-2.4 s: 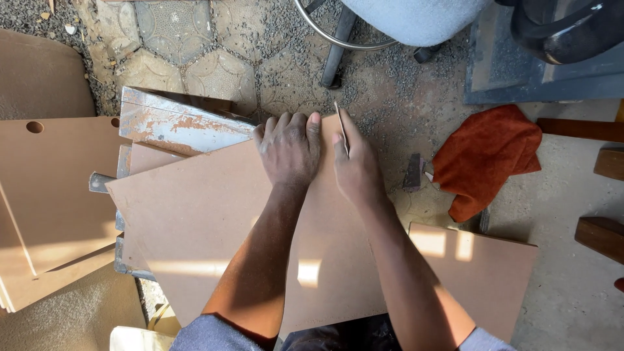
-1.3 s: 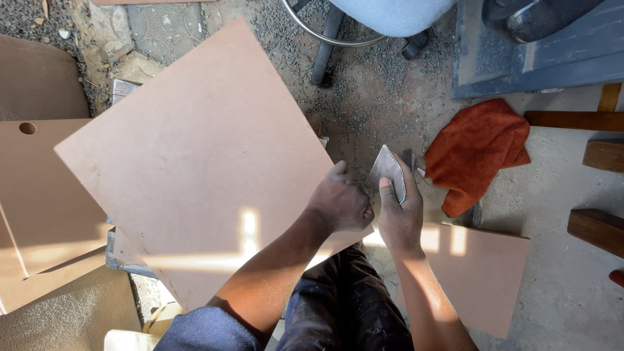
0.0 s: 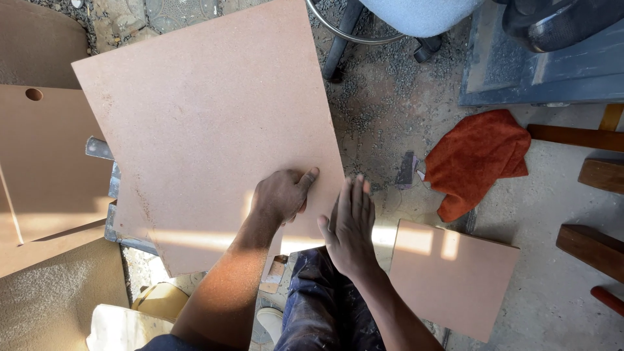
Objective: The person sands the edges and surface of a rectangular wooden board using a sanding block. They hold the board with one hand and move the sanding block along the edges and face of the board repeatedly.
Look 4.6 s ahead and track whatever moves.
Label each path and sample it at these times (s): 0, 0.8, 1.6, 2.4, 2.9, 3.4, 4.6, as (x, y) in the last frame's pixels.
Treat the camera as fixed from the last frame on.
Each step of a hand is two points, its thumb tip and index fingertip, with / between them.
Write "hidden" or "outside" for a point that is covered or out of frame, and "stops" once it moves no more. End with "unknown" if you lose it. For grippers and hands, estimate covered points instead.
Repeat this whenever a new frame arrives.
gray sanding block: hidden (362, 132) (348, 143) (366, 214) (381, 204) (361, 210) (359, 184)
left hand: (316, 169)/(304, 206) (322, 167)/(305, 202) (323, 168)/(305, 203) (325, 171)/(308, 201) (335, 221)/(309, 229) (336, 214)/(309, 224) (336, 214)/(313, 217)
right hand: (317, 215)/(346, 180) (368, 108)/(363, 104) (332, 125)/(341, 123) (346, 204)/(360, 203) (378, 196)/(382, 178) (358, 201)/(355, 207) (365, 149)/(357, 164)

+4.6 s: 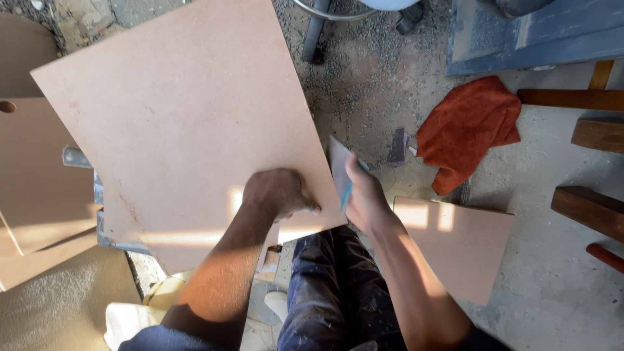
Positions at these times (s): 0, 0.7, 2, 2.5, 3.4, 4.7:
gray sanding block: (340, 174) (336, 175) (346, 197) (346, 189) (347, 175) (340, 169)
right hand: (341, 139)/(339, 152) (333, 166)/(336, 182) (334, 199)/(340, 204) (315, 184)/(345, 165) (340, 149)/(340, 151) (323, 160)/(325, 166)

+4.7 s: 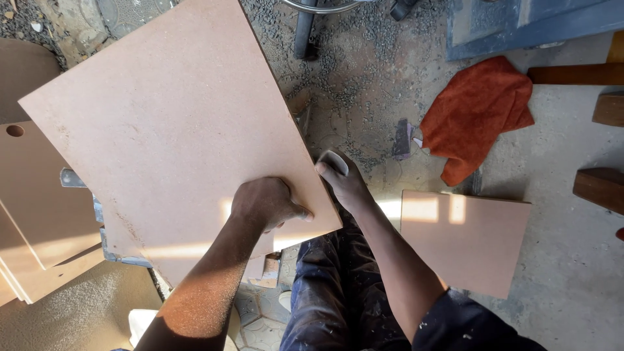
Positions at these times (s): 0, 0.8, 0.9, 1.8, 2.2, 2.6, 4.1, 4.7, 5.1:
gray sanding block: (332, 171) (363, 192) (342, 197) (343, 217) (341, 202) (343, 206) (354, 208) (332, 168) (324, 167)
right hand: (314, 163)/(317, 169) (364, 189)/(362, 178) (336, 198)/(335, 185) (341, 203)/(340, 209) (335, 169)/(345, 184) (347, 214)/(339, 211) (348, 176)/(360, 183) (315, 159)/(316, 166) (321, 155)/(336, 140)

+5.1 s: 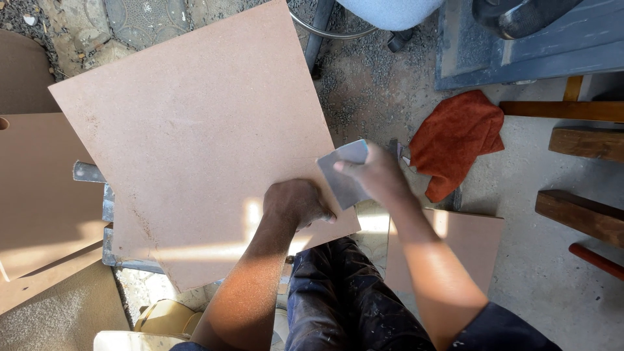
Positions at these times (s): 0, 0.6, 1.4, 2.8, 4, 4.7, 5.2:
large rectangular MDF board: (212, 148) (213, 146) (212, 155) (241, 181) (254, 166) (259, 157) (259, 158)
gray sanding block: (345, 174) (333, 173) (303, 91) (354, 192) hidden (380, 196) hidden
left hand: (333, 213)/(314, 216) (330, 211)/(316, 209) (334, 208)/(317, 211) (345, 225)/(333, 230) (347, 161)/(320, 119) stops
right hand: (345, 162)/(356, 149) (340, 156)/(357, 140) (296, 63)/(307, 56) (341, 179)/(360, 170) (357, 214)/(355, 210) (379, 171)/(377, 199) (358, 203)/(352, 199)

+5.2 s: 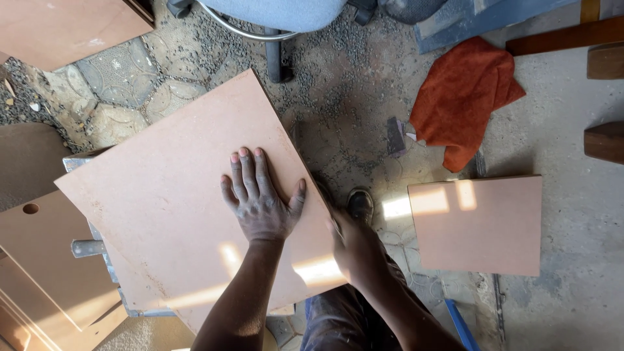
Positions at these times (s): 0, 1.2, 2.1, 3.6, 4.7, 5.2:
gray sanding block: hidden (330, 201) (316, 180) (302, 152) (295, 144) (324, 212)
left hand: (303, 180)/(259, 150) (301, 179)/(257, 149) (303, 179)/(260, 149) (305, 180)/(258, 148) (289, 177)/(257, 149) (291, 177)/(256, 150)
right hand: (329, 223)/(327, 217) (312, 172)/(318, 177) (304, 137)/(312, 154) (301, 127)/(311, 134) (282, 129)/(309, 120) (324, 238)/(322, 211)

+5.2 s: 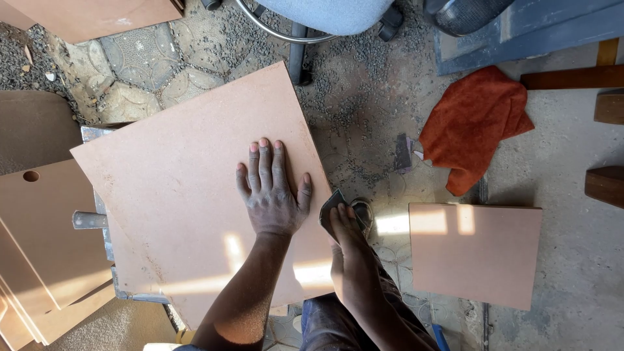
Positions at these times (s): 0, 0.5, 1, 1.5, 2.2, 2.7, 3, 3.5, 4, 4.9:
gray sanding block: (335, 214) (333, 197) (326, 185) (334, 202) (327, 186) (322, 173) (349, 238) (363, 256) (356, 238) hidden
left hand: (307, 174)/(277, 142) (308, 173)/(277, 141) (309, 172)/(279, 140) (309, 173)/(280, 141) (318, 179)/(277, 142) stops
right hand: (332, 240)/(334, 212) (321, 225)/(331, 189) (306, 175)/(312, 160) (325, 182)/(315, 188) (309, 182)/(314, 170) (300, 154)/(309, 129) (335, 243)/(343, 222) (352, 230)/(343, 246) (343, 210)/(343, 205) (337, 171)/(337, 184)

